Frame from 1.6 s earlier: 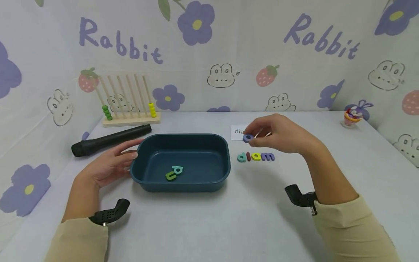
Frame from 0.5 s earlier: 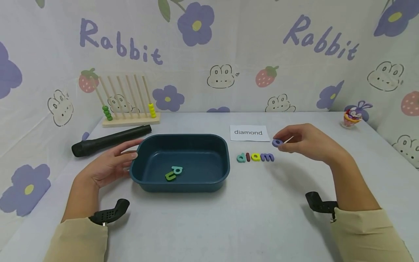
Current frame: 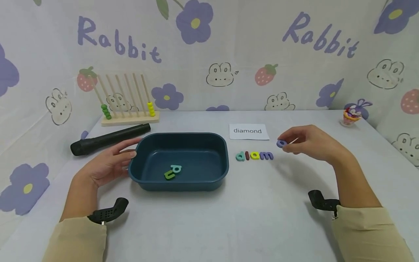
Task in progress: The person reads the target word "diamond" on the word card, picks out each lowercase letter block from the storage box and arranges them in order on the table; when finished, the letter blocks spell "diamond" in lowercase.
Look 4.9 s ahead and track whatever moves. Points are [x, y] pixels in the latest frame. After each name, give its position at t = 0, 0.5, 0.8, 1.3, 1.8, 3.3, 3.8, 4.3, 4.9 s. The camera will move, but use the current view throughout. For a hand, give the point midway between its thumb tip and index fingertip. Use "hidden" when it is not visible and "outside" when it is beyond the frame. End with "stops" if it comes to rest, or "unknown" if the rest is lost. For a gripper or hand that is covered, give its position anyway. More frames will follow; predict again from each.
purple letter o block: [282, 143] [280, 151] [279, 154] stops
right hand: [276, 143] [276, 150] [275, 152] [275, 154] [274, 154] [262, 130] [242, 129] [224, 129] [203, 130]

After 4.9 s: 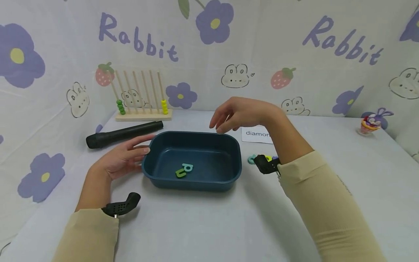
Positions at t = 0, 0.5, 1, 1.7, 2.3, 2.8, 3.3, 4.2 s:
green letter n block: [181, 173] [181, 173] [181, 173] [181, 173] [181, 173] [181, 173] [183, 171] [181, 150]
right hand: [218, 131] [205, 136] [191, 138] [183, 151] [183, 159] [185, 166] [189, 169] [186, 151]

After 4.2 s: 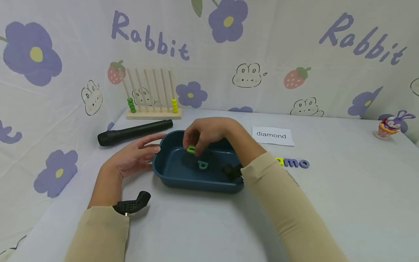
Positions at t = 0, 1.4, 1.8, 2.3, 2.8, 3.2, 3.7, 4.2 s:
green letter n block: [191, 150] hidden [224, 133] [241, 136] [254, 140] [265, 142] [282, 142] [301, 147]
right hand: [196, 151] [216, 137] [226, 137] [241, 138] [254, 141] [262, 144] [277, 144] [297, 146]

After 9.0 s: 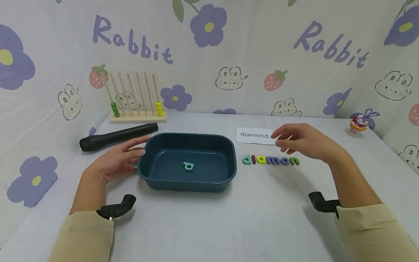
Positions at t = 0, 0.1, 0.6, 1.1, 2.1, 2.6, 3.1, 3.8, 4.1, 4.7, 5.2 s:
right hand: [271, 140] [268, 139] [255, 135] [239, 136] [207, 137] [195, 137] [190, 146] [190, 158] stops

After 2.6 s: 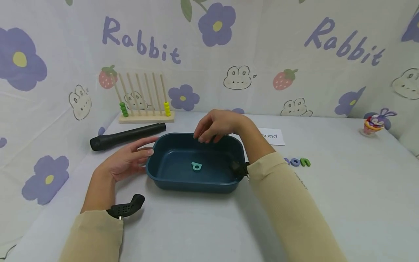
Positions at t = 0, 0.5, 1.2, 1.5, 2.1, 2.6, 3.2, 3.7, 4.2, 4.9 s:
teal letter d block: [196, 167] [196, 167] [196, 167] [196, 165] [197, 164] [192, 164] [192, 161] [190, 150] [193, 140] [204, 133]
right hand: [203, 138] [198, 146] [197, 158] [199, 161] [202, 162] [199, 161] [198, 158] [198, 148] [201, 139] [212, 133]

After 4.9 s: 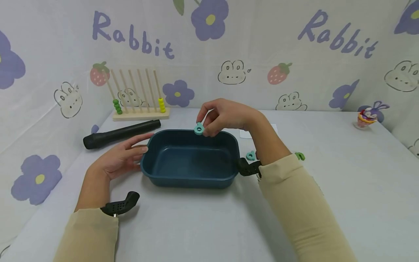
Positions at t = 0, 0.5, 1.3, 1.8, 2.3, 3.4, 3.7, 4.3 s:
teal letter d block: [199, 129] [210, 127] [235, 131] [256, 135] [274, 143] [308, 145] [312, 148] [312, 156]
right hand: [206, 129] [216, 126] [239, 131] [258, 136] [274, 143] [305, 144] [307, 146] [307, 154]

